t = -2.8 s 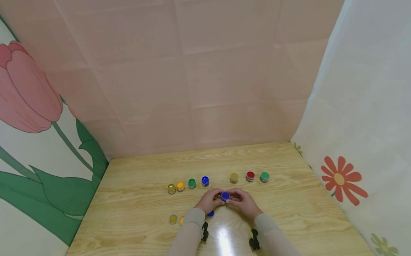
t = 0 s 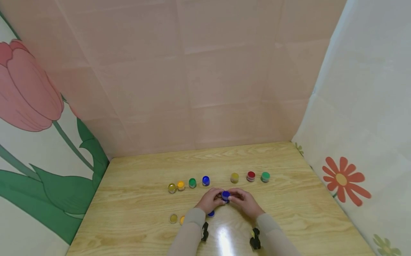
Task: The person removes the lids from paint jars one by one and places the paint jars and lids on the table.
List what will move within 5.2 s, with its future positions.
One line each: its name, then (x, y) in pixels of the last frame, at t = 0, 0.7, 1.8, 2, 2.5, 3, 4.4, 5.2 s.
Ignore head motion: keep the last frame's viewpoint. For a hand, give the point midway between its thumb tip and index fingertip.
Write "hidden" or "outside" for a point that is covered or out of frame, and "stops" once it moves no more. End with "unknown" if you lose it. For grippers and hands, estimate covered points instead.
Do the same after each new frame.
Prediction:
blue paint jar: (225, 198) (225, 195) (224, 182) stops
blue jar lid: (226, 194) (231, 193) (229, 217) stops
gold paint jar: (234, 179) (234, 179) (234, 179) (234, 179) (234, 179) (234, 179) (236, 189) (235, 195)
gold jar lid: (234, 176) (234, 176) (234, 176) (234, 176) (234, 176) (234, 176) (236, 186) (236, 192)
left hand: (237, 197) (236, 195) (233, 182) (232, 180) (230, 179) (238, 188) (243, 188) (245, 193)
right hand: (239, 194) (243, 193) (235, 217) (235, 217) (235, 217) (248, 199) (250, 189) (248, 194)

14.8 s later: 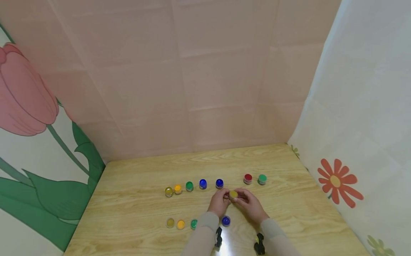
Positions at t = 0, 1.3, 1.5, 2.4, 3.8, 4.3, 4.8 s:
gold jar lid: (233, 193) (233, 194) (234, 195) (233, 195) (236, 192) (245, 195) hidden
right hand: (245, 194) (245, 194) (244, 194) (245, 194) (248, 192) (256, 195) (251, 207)

